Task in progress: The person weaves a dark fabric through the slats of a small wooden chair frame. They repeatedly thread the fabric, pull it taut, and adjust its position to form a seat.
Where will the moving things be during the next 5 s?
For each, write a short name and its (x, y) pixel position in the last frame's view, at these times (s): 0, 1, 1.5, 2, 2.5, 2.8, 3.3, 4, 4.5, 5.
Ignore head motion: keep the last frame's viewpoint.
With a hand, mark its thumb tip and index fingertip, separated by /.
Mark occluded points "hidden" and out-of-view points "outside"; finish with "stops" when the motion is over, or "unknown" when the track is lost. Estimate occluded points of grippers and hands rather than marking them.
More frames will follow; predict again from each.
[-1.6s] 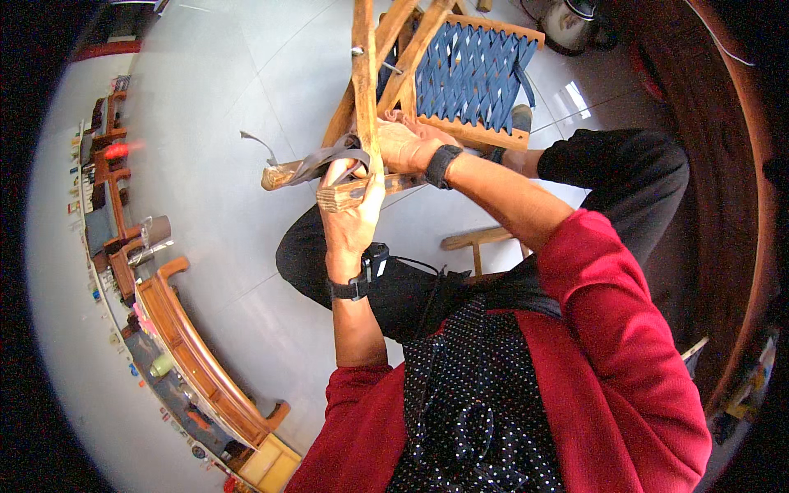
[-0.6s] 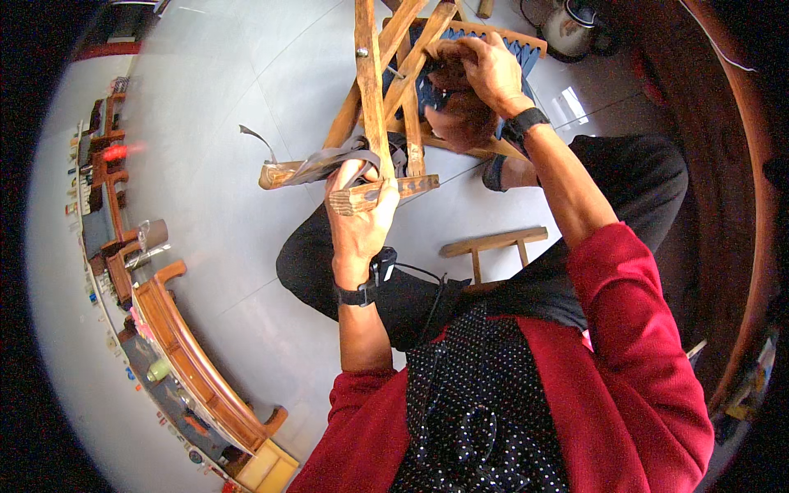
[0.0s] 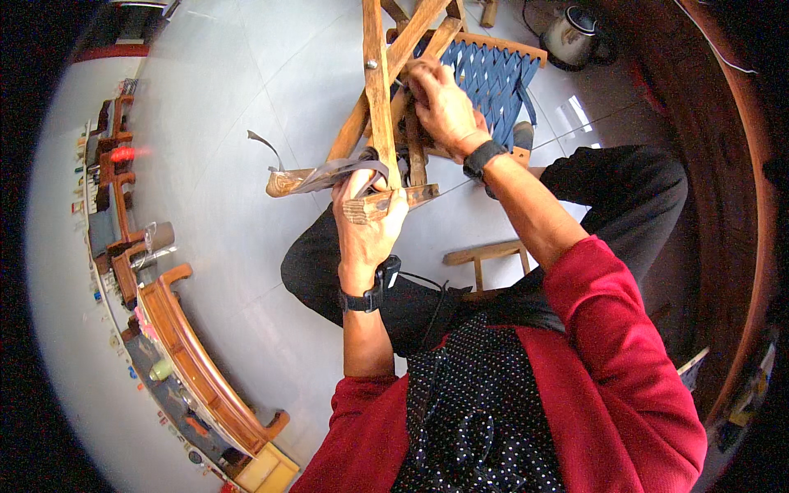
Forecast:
brown cloth: (471, 121) (445, 123) (456, 132) (413, 166) (419, 134) (439, 121) (459, 153) (436, 163) (407, 142) (427, 150)
right hand: (420, 102)/(415, 72) (389, 138)/(389, 123) (393, 142)/(380, 136) (412, 175)/(404, 170) (410, 115)/(413, 101) (440, 72)/(447, 68) (399, 146)/(399, 134) (413, 132)/(409, 115) (409, 145)/(394, 128) (412, 136)/(399, 124)

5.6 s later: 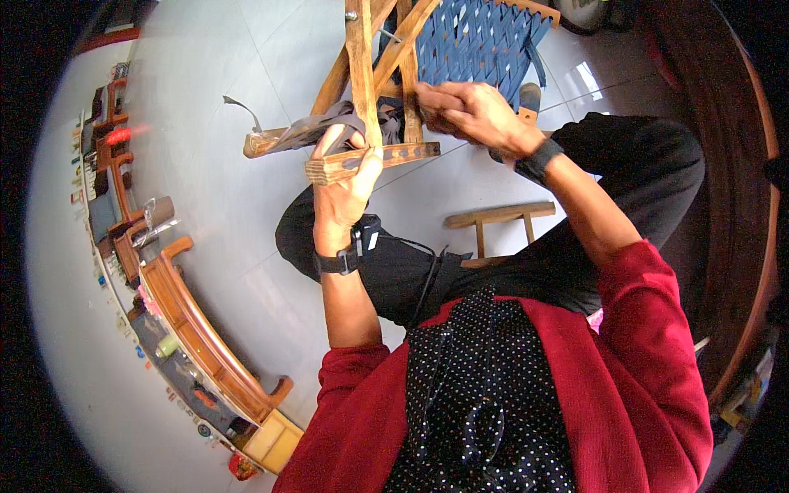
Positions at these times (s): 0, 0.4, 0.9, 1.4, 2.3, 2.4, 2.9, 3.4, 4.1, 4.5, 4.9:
wooden folding stool with dark gray straps: (361, 69) (364, 69) (377, 46) (387, 33) (387, 41) (384, 39) (387, 38) (387, 26) (385, 29) (391, 30) (383, 24)
brown cloth: (440, 120) (415, 125) (399, 106) (416, 103) (418, 89) (417, 96) (436, 103) (437, 104) (418, 88) (484, 167) (533, 172)
left hand: (375, 148)/(361, 148) (377, 150)/(364, 148) (371, 125)/(358, 119) (385, 126)/(373, 125) (399, 123)/(385, 128) (398, 125)/(382, 127) (399, 128)/(385, 128) (394, 125)/(382, 129) (393, 126)/(380, 122) (394, 102)/(364, 90) (345, 99)/(338, 92)
right hand: (446, 109)/(428, 101) (418, 134)/(402, 127) (400, 117)/(391, 99) (408, 113)/(403, 92) (415, 89)/(410, 78) (416, 102)/(406, 87) (414, 72)/(413, 62) (417, 70)/(413, 60) (412, 83)/(410, 71) (454, 136)/(454, 131) (522, 134)/(512, 128)

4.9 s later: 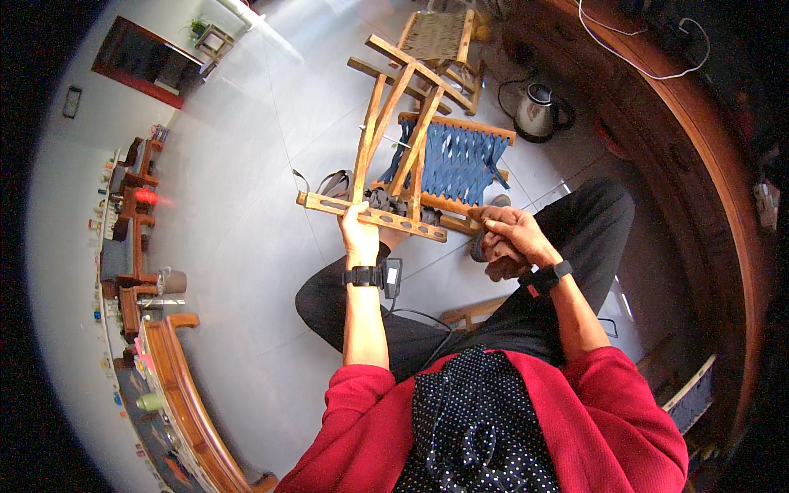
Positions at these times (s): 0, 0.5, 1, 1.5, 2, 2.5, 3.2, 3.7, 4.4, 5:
wooden folding stool with dark gray straps: (390, 148) (372, 148) (407, 163) (445, 193) stops
brown cloth: (499, 250) (516, 243) (484, 262) (510, 260) (499, 160) (501, 170) (503, 159) (508, 159) (489, 182) (461, 200)
left hand: (362, 201)/(357, 196) (338, 205)/(337, 201) (342, 202)/(350, 193) (380, 198)/(377, 205) (387, 210)/(364, 209) (390, 221)/(382, 227) (390, 220)/(385, 228) stops
right hand: (487, 222)/(480, 220) (511, 217)/(506, 213) (470, 246)/(471, 242) (495, 229)/(488, 227) (477, 106)/(476, 102) (448, 165)/(441, 153) (486, 123)/(480, 115) (457, 154)/(449, 143) (439, 182)/(434, 177) (403, 221)/(399, 214)

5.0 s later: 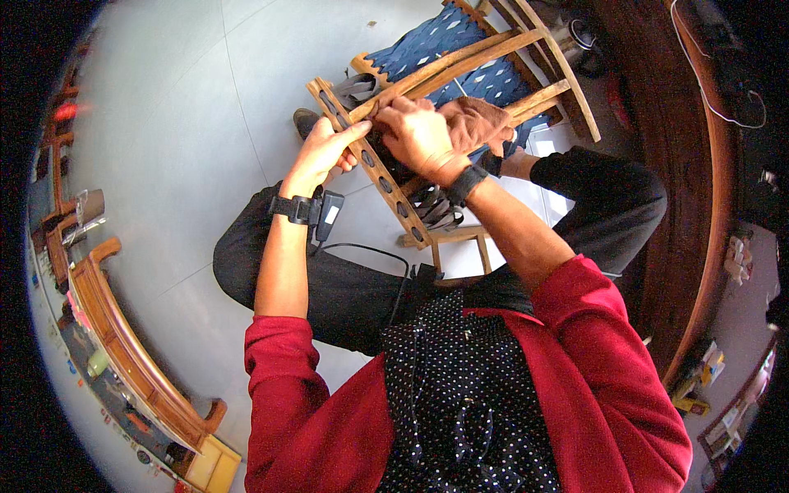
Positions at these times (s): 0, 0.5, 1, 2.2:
brown cloth: (472, 123) (498, 123) (474, 128) (476, 128)
left hand: (369, 122)/(363, 130) (371, 123)/(359, 131) (345, 108)/(357, 134) (344, 109)/(346, 126)
right hand: (386, 131)/(381, 120) (419, 92)/(420, 77) (385, 100)/(380, 90) (409, 93)/(399, 87)

